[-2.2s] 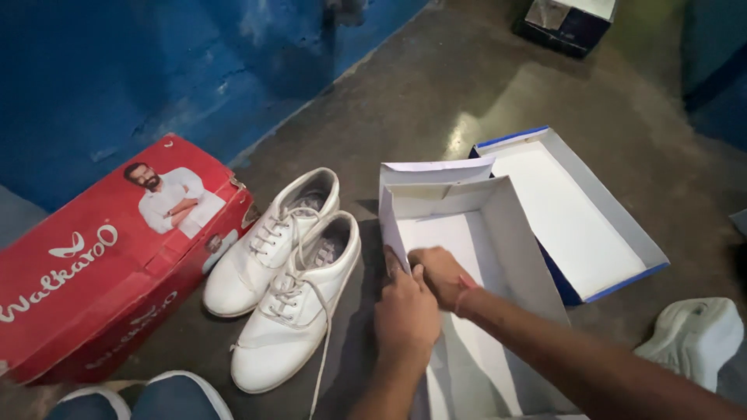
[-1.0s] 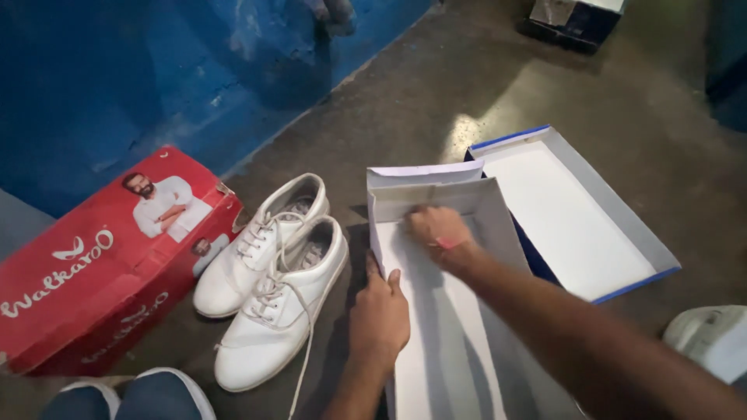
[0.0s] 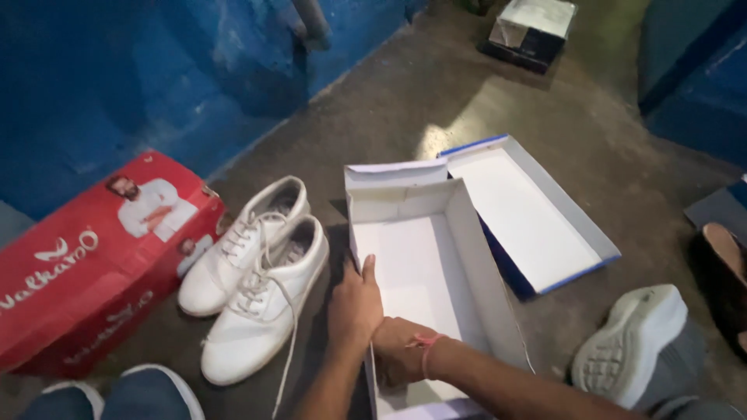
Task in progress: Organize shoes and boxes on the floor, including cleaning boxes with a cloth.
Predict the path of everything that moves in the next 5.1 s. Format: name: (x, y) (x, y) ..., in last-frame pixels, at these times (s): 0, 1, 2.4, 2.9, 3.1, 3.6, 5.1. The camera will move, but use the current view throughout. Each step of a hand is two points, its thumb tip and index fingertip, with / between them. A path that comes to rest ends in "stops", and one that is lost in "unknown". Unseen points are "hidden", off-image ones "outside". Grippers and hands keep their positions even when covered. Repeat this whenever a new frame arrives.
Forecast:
small grey cleaning cloth: hidden (444, 376) (413, 376) (454, 271) (549, 222) (520, 314) (490, 214)
open white shoebox with end flap: (425, 292) (420, 290) (421, 289) (426, 290) (421, 289) (427, 283) (380, 252)
blue shoebox lid with white inside: (526, 215) (526, 215) (526, 215) (526, 215) (526, 215) (526, 215) (522, 237)
left hand: (370, 257)/(351, 254) (365, 256)/(349, 258) (375, 254)/(349, 244) (382, 257)/(354, 245) (387, 261)/(355, 248) (497, 291)/(490, 264) (525, 328)/(508, 321)
right hand: (392, 377)/(382, 366) (455, 371)/(453, 371) (429, 391)/(411, 398) (478, 286)/(467, 278) (554, 243)/(554, 220) (526, 325)/(510, 307) (501, 240)/(489, 216)

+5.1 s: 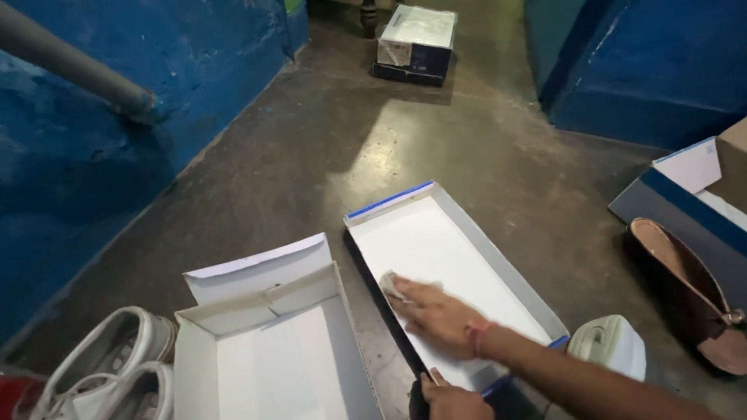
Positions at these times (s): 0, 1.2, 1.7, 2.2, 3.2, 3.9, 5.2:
small grey cleaning cloth: (393, 287) (472, 369) (493, 281) (411, 203) (499, 322) (406, 209) (493, 293)
left hand: (478, 399)/(461, 388) (460, 396)/(458, 394) (462, 397)/(456, 394) (466, 392)/(451, 386) (452, 398)/(449, 397) (466, 397)/(448, 392) (471, 408)/(392, 306)
right hand: (413, 317)/(392, 290) (508, 368)/(484, 378) (500, 310)/(495, 296) (395, 222)/(406, 203) (517, 332)/(503, 329) (393, 234)/(402, 212) (508, 316)/(500, 309)

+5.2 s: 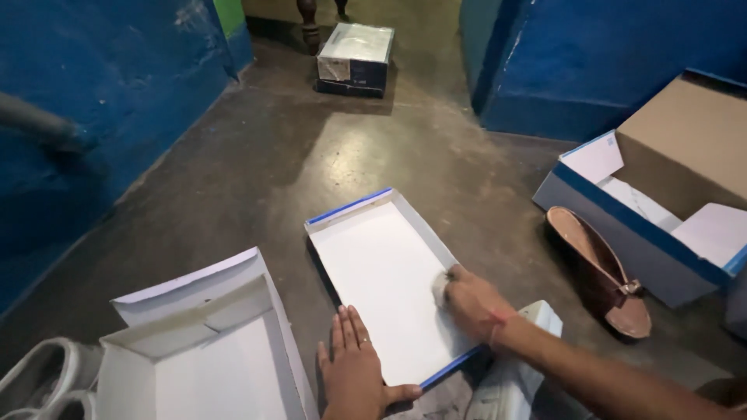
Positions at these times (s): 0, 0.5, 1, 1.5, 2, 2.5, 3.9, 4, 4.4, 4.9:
small grey cleaning cloth: (441, 288) (359, 216) (339, 272) (431, 347) (414, 233) (331, 235) (338, 230) (332, 236) (377, 317) (389, 357)
right hand: (456, 309)/(449, 303) (346, 243)/(373, 212) (351, 300)/(354, 294) (455, 343)/(451, 341) (416, 259)/(419, 247) (333, 262)/(333, 257) (355, 268)/(336, 235) (352, 277)/(327, 250) (409, 330)/(383, 332) (393, 355)/(378, 340)

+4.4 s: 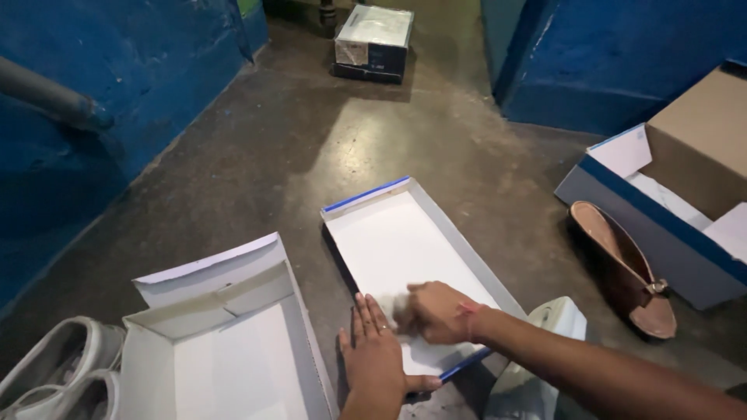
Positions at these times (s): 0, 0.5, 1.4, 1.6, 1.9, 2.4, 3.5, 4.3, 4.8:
small grey cleaning cloth: (394, 310) (408, 351) (473, 291) (436, 238) (383, 216) (387, 209) (338, 318) (204, 368) (197, 415)
open white shoebox with end flap: (228, 376) (228, 376) (228, 376) (228, 376) (228, 376) (228, 376) outside outside outside
left hand: (440, 390)/(364, 298) (444, 390)/(366, 299) (447, 392)/(366, 299) (446, 387)/(367, 295) (443, 384)/(366, 295) (443, 383)/(364, 295) (235, 419)/(171, 366) outside outside
right hand: (428, 324)/(401, 326) (412, 350)/(397, 334) (493, 300)/(482, 293) (455, 257)/(450, 243) (368, 242)/(370, 212) (379, 235)/(385, 204) (363, 356)/(352, 318) outside/(212, 380) outside/(172, 406)

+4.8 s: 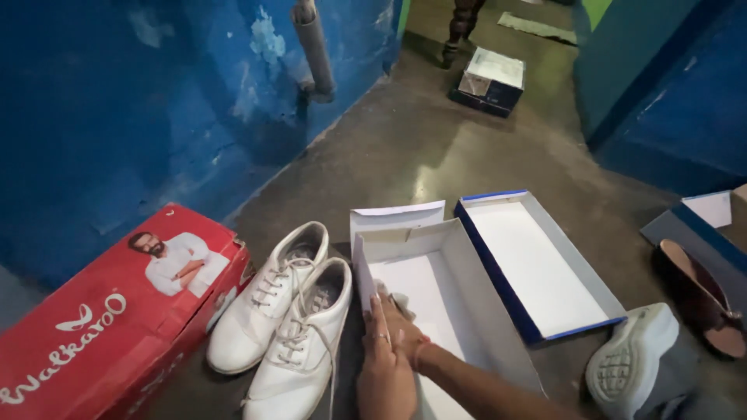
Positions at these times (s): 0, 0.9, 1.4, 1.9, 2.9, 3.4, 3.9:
small grey cleaning cloth: (394, 302) (427, 261) (449, 296) (444, 300) (435, 307) (391, 307) (417, 296)
right hand: (372, 334)/(374, 293) (422, 299)/(421, 266) (455, 330)/(452, 323) (461, 413)/(462, 395) (456, 337)/(453, 327) (401, 328)/(392, 319) (426, 319)/(419, 314)

